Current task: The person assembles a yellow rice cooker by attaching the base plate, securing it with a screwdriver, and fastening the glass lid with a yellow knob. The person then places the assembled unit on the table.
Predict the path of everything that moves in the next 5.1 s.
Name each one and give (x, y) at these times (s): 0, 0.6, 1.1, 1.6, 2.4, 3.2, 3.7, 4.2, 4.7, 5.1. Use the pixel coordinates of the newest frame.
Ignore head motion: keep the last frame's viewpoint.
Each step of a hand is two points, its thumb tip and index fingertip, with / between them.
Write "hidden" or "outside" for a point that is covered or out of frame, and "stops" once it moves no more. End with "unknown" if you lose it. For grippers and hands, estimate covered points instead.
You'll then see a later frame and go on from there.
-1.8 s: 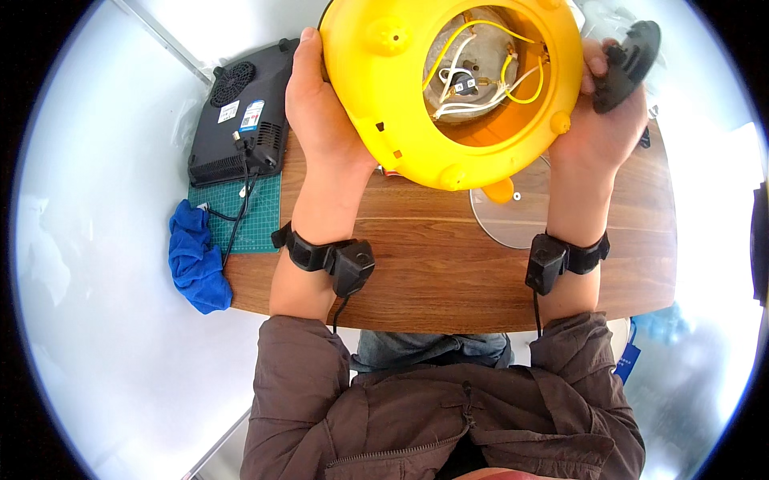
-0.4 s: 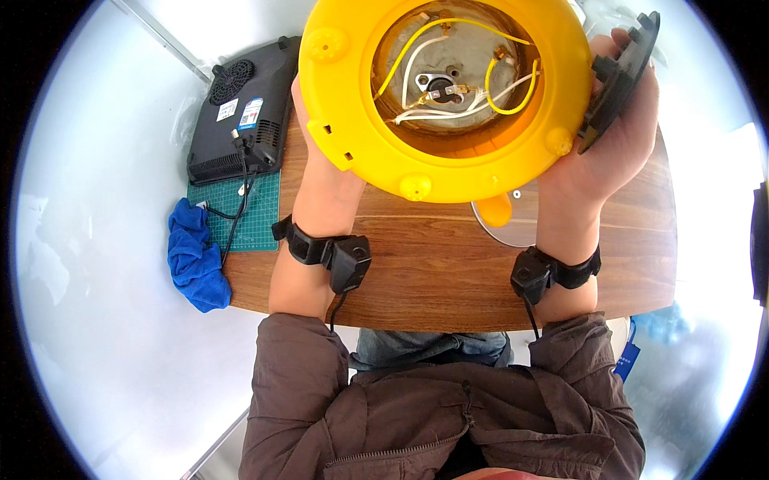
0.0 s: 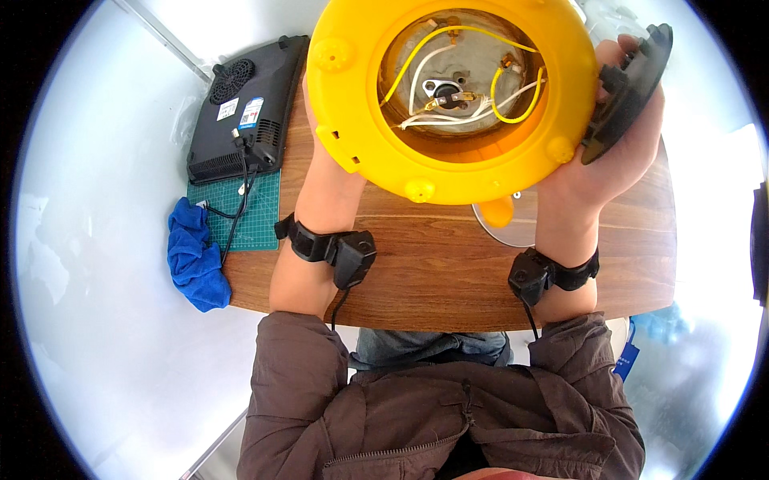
yellow rice cooker body: (452, 86) (471, 82) (463, 81) (436, 63) (445, 68) (440, 64) (425, 63) (422, 66) (401, 57) (388, 55)
black round vented base plate: (628, 92) (638, 81) (625, 76) (518, 75) (486, 68) (469, 68) (453, 78) (437, 77) (429, 63) (418, 57)
left hand: (314, 40)/(356, 23) (333, 39)/(376, 23) (317, 41)/(363, 23) (312, 42)/(362, 20) (330, 37)/(374, 27) (314, 34)/(357, 14) (288, 38)/(333, 21) (280, 36)/(326, 20) (263, 39)/(303, 18) (258, 35)/(294, 14)
right hand: (660, 97)/(617, 42) (647, 81)/(616, 39) (635, 72)/(605, 35) (584, 33)/(566, 30) (467, 29)/outside (464, 51)/outside (446, 60)/outside (462, 35)/outside (442, 49)/outside (417, 84)/outside

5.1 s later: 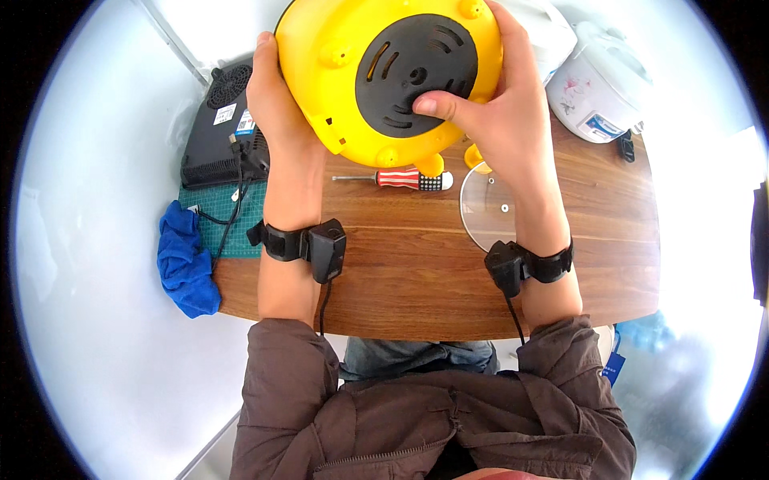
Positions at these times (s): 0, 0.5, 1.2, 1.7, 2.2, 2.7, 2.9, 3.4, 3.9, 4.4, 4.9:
yellow rice cooker body: (388, 72) (390, 76) (402, 90) (402, 106) (356, 69) (300, 105) (307, 113) (340, 125) (369, 165) (379, 177) (382, 182)
black round vented base plate: (417, 76) (413, 67) (434, 72) (473, 92) (394, 55) (298, 97) (305, 106) (344, 119) (381, 169) (402, 205) (409, 215)
metal screw with washer: hidden hidden hidden hidden (467, 137) (467, 137) (465, 136) (443, 160) (390, 219) (391, 226) (394, 227)
left hand: (265, 43)/(301, 25) (267, 52)/(294, 36) (264, 53)/(291, 35) (280, 5)/outside (242, 38)/(273, 16) (240, 129)/(256, 105) (244, 141)/(258, 115) (250, 135)/(272, 116) (269, 135)/(301, 124) (284, 139)/(318, 136) (285, 143)/(322, 141)
right hand: (415, 101)/(473, 3) (488, 33)/outside (446, 77)/(491, 3) (491, 57)/(506, 7) (493, 126)/(492, 117) (474, 134)/(468, 125) (473, 134)/(467, 126) (474, 116)/(474, 108) (395, 221)/(405, 204) (396, 229)/(406, 221) (402, 231)/(408, 224)

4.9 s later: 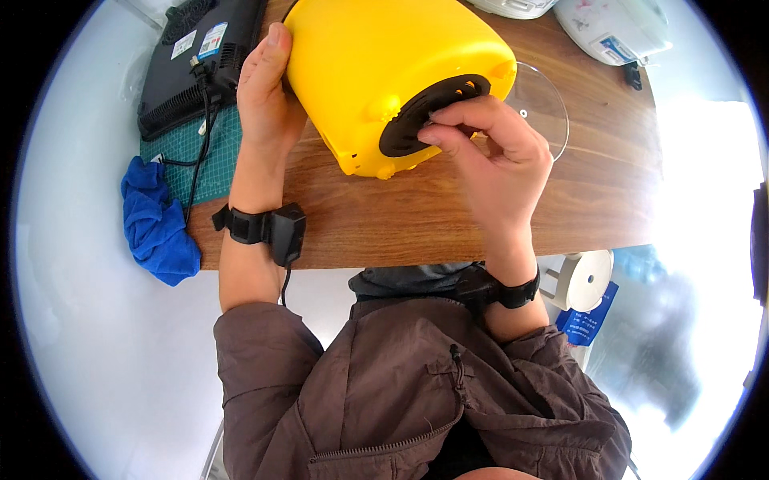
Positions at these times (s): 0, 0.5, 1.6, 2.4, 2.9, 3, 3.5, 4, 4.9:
yellow rice cooker body: (394, 74) (399, 79) (403, 71) (391, 58) (326, 43) (312, 42) (300, 25) (314, 18) (371, 40)
black round vented base plate: (430, 113) (438, 120) (464, 99) (444, 54) outside outside outside outside (412, 17)
metal screw with washer: (429, 118) (442, 123) (461, 98) (460, 48) hidden hidden hidden outside (407, 13)
stars-and-stripes screwdriver: (410, 75) (410, 75) (410, 75) (410, 75) (410, 75) (410, 75) (410, 75) (421, 24) (623, 40)
left hand: (266, 38)/(315, 32) (270, 40)/(320, 33) (281, 47)/(335, 28) (270, 52)/(328, 23) (220, 58)/(253, 12) (213, 59)/(240, 14) (208, 60)/(233, 17) (214, 60)/(239, 17) (259, 55)/(303, 22)
right hand: (428, 129)/(437, 119) (448, 129)/(450, 114) (463, 105)/(474, 96) (485, 96)/(461, 55) (440, 3)/outside outside outside (420, 31)/(404, 6) (679, 74)/(692, 52)

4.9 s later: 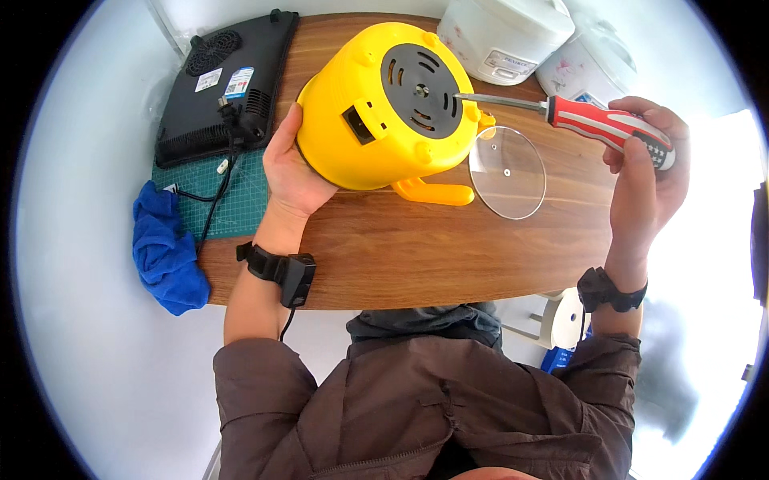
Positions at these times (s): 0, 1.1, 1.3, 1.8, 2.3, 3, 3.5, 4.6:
yellow rice cooker body: (387, 108) (391, 120) (395, 123) (395, 125) (395, 127) (395, 132) (391, 133) (380, 137)
black round vented base plate: (422, 90) (442, 109) (447, 113) (447, 113) (449, 118) (451, 129) (441, 138) (409, 140)
metal screw with washer: (422, 90) (439, 110) (444, 114) (444, 114) (448, 118) (450, 127) (446, 138) (473, 151)
stars-and-stripes screwdriver: (583, 119) (558, 119) (557, 118) (554, 128) (556, 137) (556, 143) (531, 176) (532, 160)
left hand: (291, 107)/(332, 83) (308, 110)/(350, 92) (313, 111)/(353, 94) (316, 111)/(355, 97) (317, 112)/(357, 98) (316, 116)/(357, 102) (298, 116)/(342, 100) (281, 117)/(323, 97)
right hand: (628, 131)/(641, 109) (599, 138)/(606, 96) (601, 129)/(602, 89) (588, 146)/(590, 106) (593, 158)/(596, 126) (583, 166)/(592, 133) (552, 197)/(553, 178) (574, 189)/(595, 147)

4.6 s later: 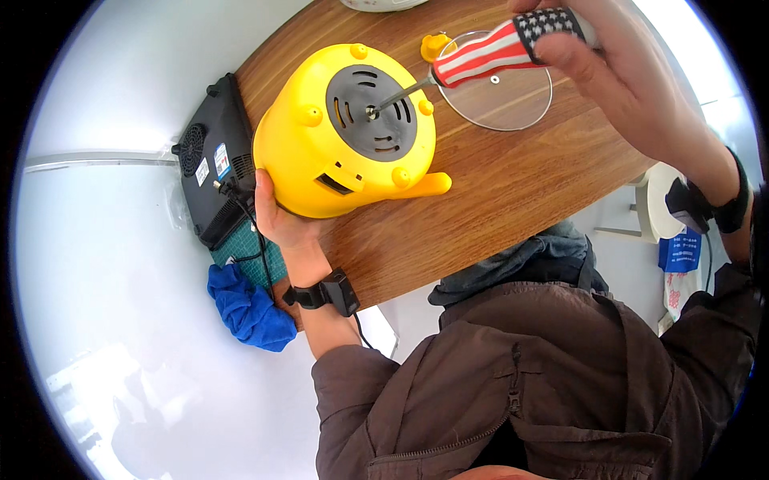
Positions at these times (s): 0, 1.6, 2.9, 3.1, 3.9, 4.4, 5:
stars-and-stripes screwdriver: (475, 59) (462, 40) (467, 41) (459, 43) (453, 47) (461, 43) (459, 44)
right hand: (532, 64)/outside (509, 24)/outside (522, 41)/outside (517, 44)/outside (533, 33)/outside (509, 19)/outside (519, 12)/outside

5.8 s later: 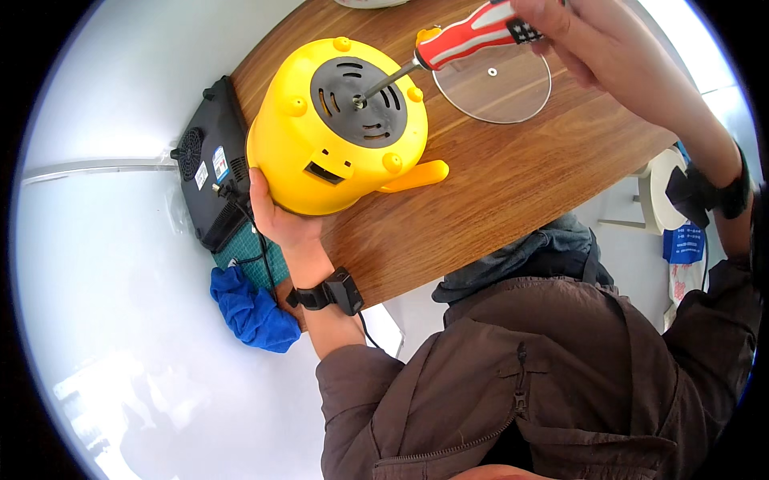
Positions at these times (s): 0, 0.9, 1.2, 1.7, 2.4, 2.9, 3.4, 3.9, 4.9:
yellow rice cooker body: (336, 126) (340, 126) (340, 127) (342, 127) (341, 129) (343, 130) (344, 129) (344, 131) (310, 152)
black round vented base plate: (358, 102) (370, 106) (372, 108) (375, 107) (373, 112) (375, 112) (379, 109) (380, 112) (349, 145)
metal screw with washer: (359, 101) (365, 104) (364, 104) (363, 105) (366, 108) (368, 109) (371, 108) (372, 112) (361, 146)
stars-and-stripes screwdriver: (459, 40) (467, 46) (464, 42) (463, 44) (473, 53) (484, 71) (487, 71) (486, 76) (443, 141)
left hand: (248, 176)/(266, 135) (249, 175)/(271, 135) (250, 179)/(273, 137) (250, 180)/(274, 136) (251, 180)/(272, 139) (250, 179)/(273, 137) (251, 182)/(276, 139) (250, 180)/(272, 139) (217, 152)/(253, 146)
right hand: (512, 1)/outside (517, 14)/outside (517, 28)/outside outside (529, 61)/(516, 7) (521, 76)/(501, 20) (507, 78)/(506, 30) (521, 83)/(496, 36) (470, 152)/(463, 123)

